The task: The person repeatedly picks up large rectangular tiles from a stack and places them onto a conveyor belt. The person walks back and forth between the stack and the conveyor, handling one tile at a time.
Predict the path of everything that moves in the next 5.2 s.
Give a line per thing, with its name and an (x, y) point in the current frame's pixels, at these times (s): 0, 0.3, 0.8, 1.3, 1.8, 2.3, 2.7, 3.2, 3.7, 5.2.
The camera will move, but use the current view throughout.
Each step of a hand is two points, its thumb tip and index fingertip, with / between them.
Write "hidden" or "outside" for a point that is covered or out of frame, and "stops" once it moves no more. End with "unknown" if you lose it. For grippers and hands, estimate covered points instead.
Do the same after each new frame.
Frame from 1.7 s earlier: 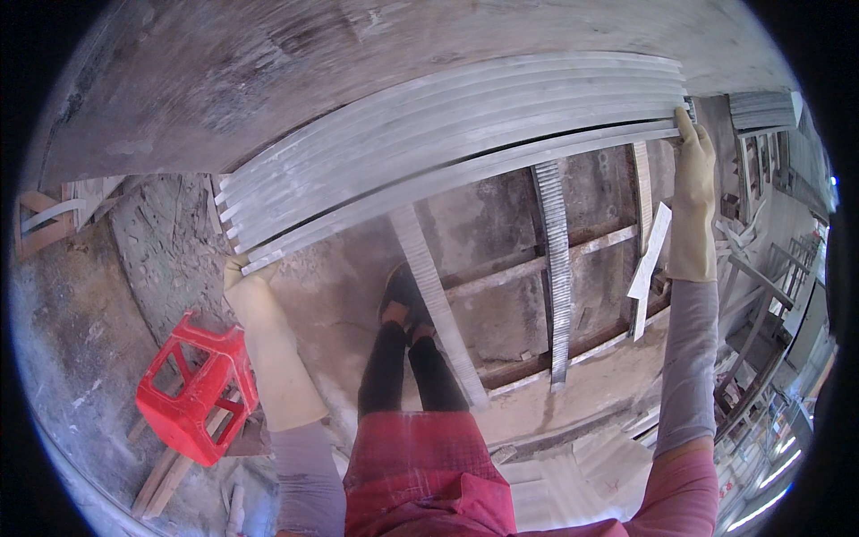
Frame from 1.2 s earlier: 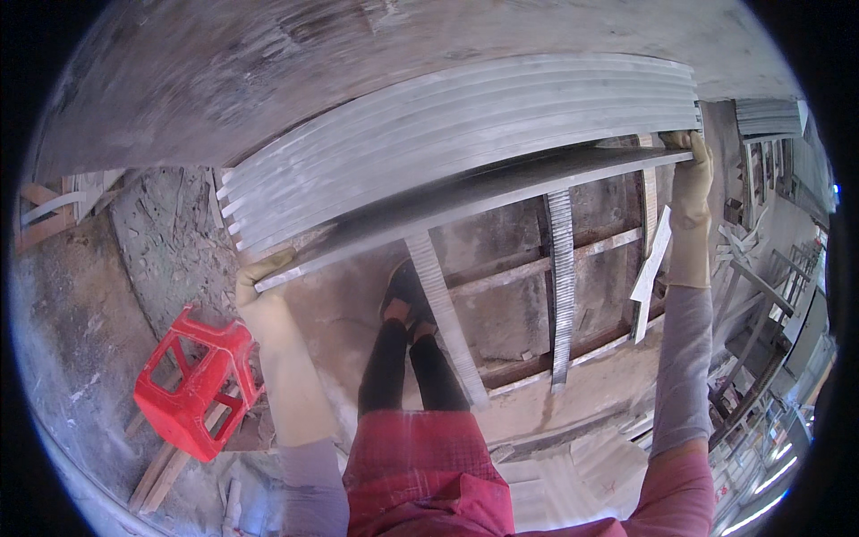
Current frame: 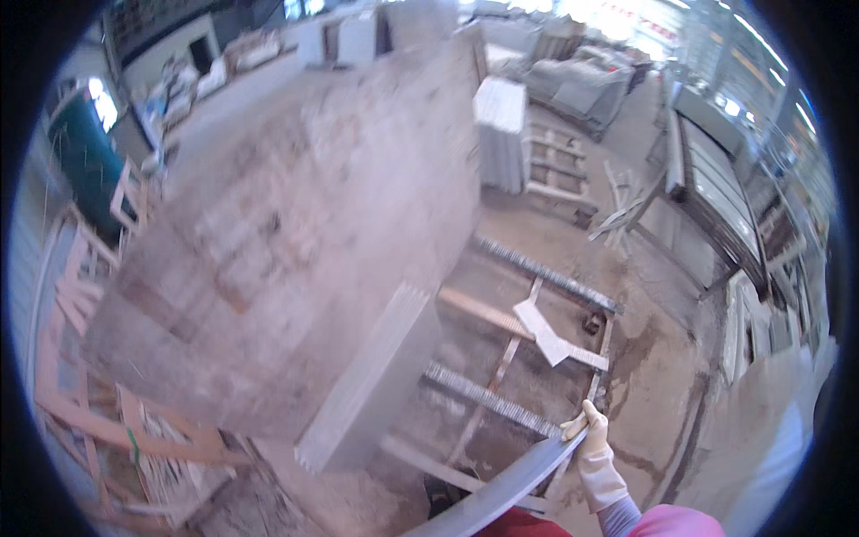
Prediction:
large rectangular white marble tile: (497, 494) (544, 516) outside outside outside (731, 498) (766, 427) (772, 345) (761, 285) (726, 240)
left hand: outside outside outside outside outside (696, 445)/(702, 449) (720, 382)/(726, 387) (730, 301)/(735, 303) (717, 240)/(722, 241) (684, 197)/(682, 188)
right hand: (592, 401)/(580, 428) (669, 410)/(646, 440) (716, 524)/outside unknown

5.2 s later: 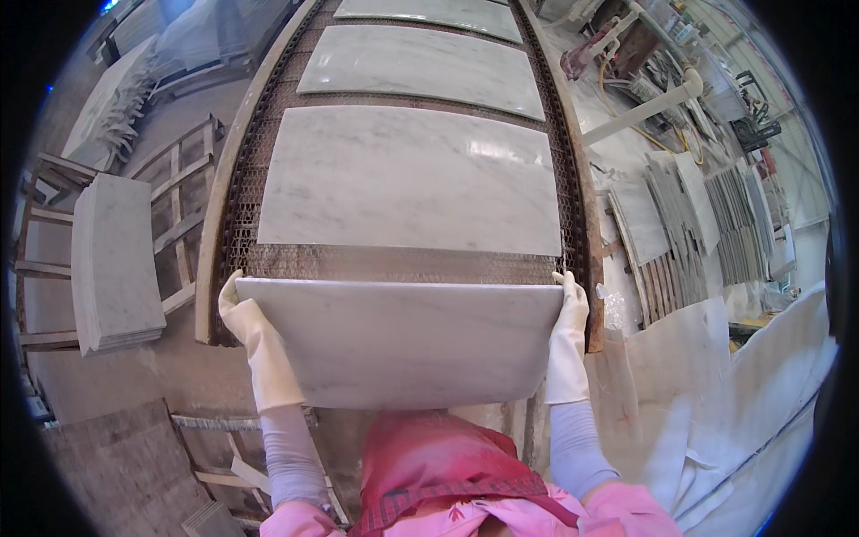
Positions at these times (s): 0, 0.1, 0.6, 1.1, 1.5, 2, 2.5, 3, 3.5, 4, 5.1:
large rectangular white marble tile: (400, 338) (400, 345) (401, 348) (414, 349) (414, 347) (411, 352) (415, 349) (414, 351) (404, 348) (395, 331) (407, 331)
left hand: (250, 301)/(240, 273) (247, 313)/(232, 292) (262, 369)/(270, 375) (251, 358)/(265, 375) (257, 364)/(265, 378) (253, 350)/(259, 364) (251, 350)/(254, 363) (251, 348)/(259, 362) (256, 347)/(259, 358) (261, 349)/(265, 355) (296, 433)/(306, 426)
right hand: (574, 274)/(558, 279) (567, 271)/(556, 275) (586, 268)/(574, 267) (551, 356)/(550, 361) (541, 352)/(541, 357) (544, 349)/(543, 354) (541, 353)/(542, 354) (543, 352)/(547, 353) (546, 345)/(548, 348) (551, 335)/(553, 339) (521, 373)/(526, 384)

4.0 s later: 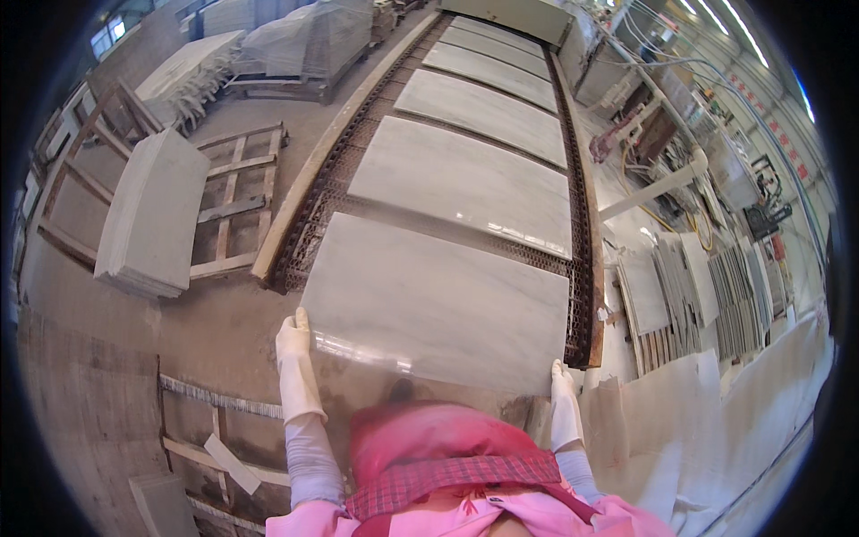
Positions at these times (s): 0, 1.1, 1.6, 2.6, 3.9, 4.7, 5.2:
left hand: (299, 309)/(297, 322) (291, 418)/(302, 416) (321, 485)/(330, 480) outside outside outside outside
right hand: (556, 359)/(556, 369) (524, 398)/(526, 413) (525, 419)/(531, 425) (443, 416)/(450, 411) outside outside outside

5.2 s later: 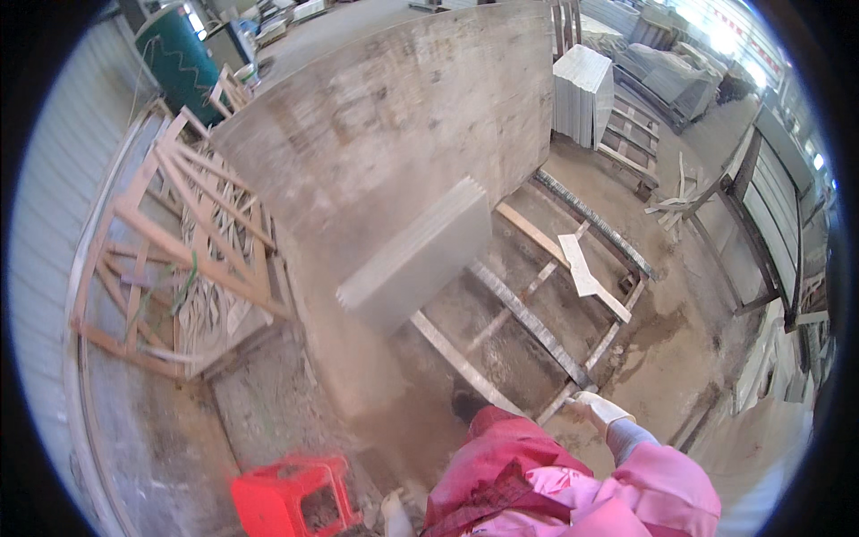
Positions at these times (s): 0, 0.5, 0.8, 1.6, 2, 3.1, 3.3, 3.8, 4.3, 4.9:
large rectangular white marble tile: (427, 264) (427, 264) (427, 264) (441, 282) (448, 281) (462, 352) (475, 367) (471, 449) (495, 509) outside
left hand: (393, 491)/(401, 490) (375, 410)/(384, 411) (381, 402)/(389, 404) (363, 356)/(360, 355) (376, 346)/(376, 339) (305, 353)/(311, 353) (306, 334)/(312, 336) (337, 311)/(341, 315) (454, 350)/(453, 354) (609, 454)/(602, 464)
right hand: (562, 396)/(567, 400) (494, 291)/(496, 298) (485, 238)/(496, 241) (487, 201)/(502, 206) (502, 206)/(500, 212) (627, 295)/(614, 311) (655, 337)/(638, 353) (625, 506)/(600, 509) outside unknown

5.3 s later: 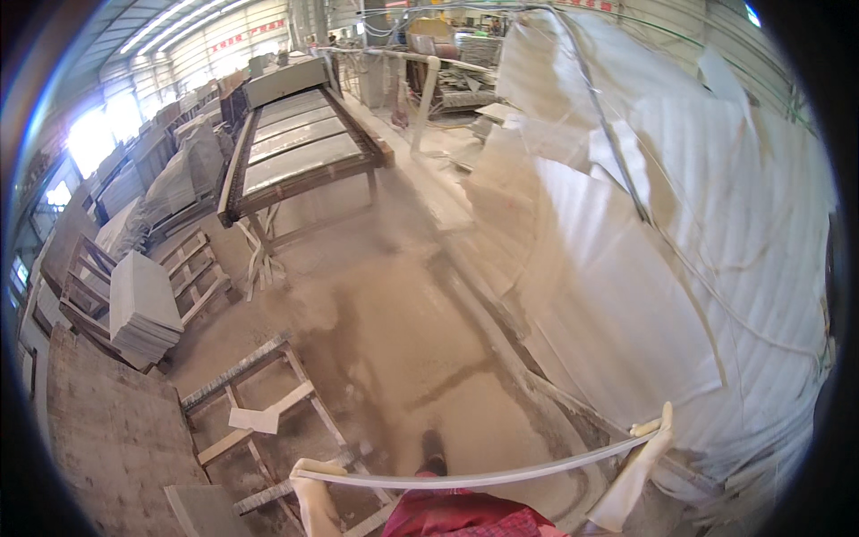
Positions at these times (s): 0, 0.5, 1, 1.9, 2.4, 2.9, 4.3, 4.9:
large rectangular white marble tile: (476, 479) (408, 337) (358, 239) (306, 182) (300, 179) (307, 179) (312, 203) (317, 210)
left hand: (329, 467)/(334, 472) (271, 378)/(275, 380) (256, 298)/(261, 297) (237, 220)/(237, 218) (246, 193)/(247, 190) (252, 181)/(251, 178) (253, 240)/(257, 260) (251, 237)/(255, 260)
right hand: (675, 405)/(653, 431) (588, 256)/(572, 281) (472, 174)/(463, 190) (390, 140)/(382, 150) (374, 145)/(370, 154) (374, 152)/(375, 164) (377, 148)/(380, 153) (395, 179)/(403, 195)

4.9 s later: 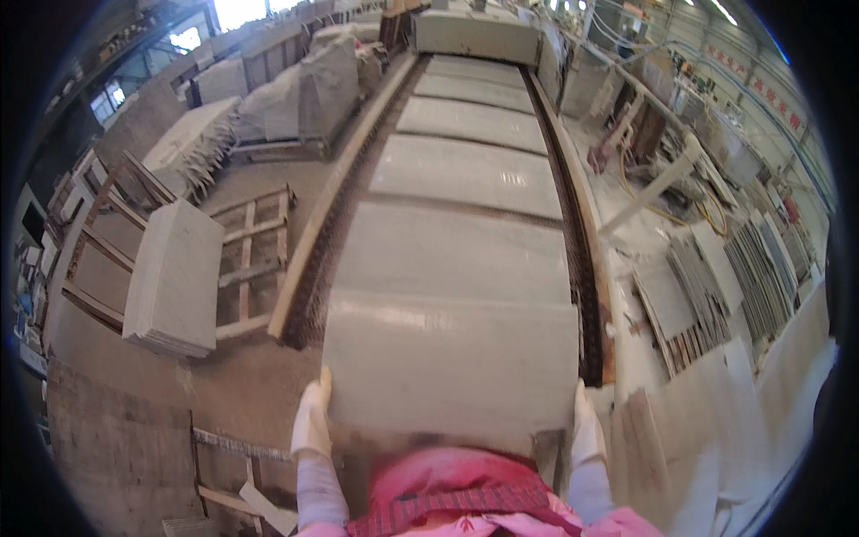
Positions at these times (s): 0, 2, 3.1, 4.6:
left hand: (325, 367)/(323, 385) (311, 378)/(310, 396) (315, 373)/(315, 389) (317, 366)/(316, 385)

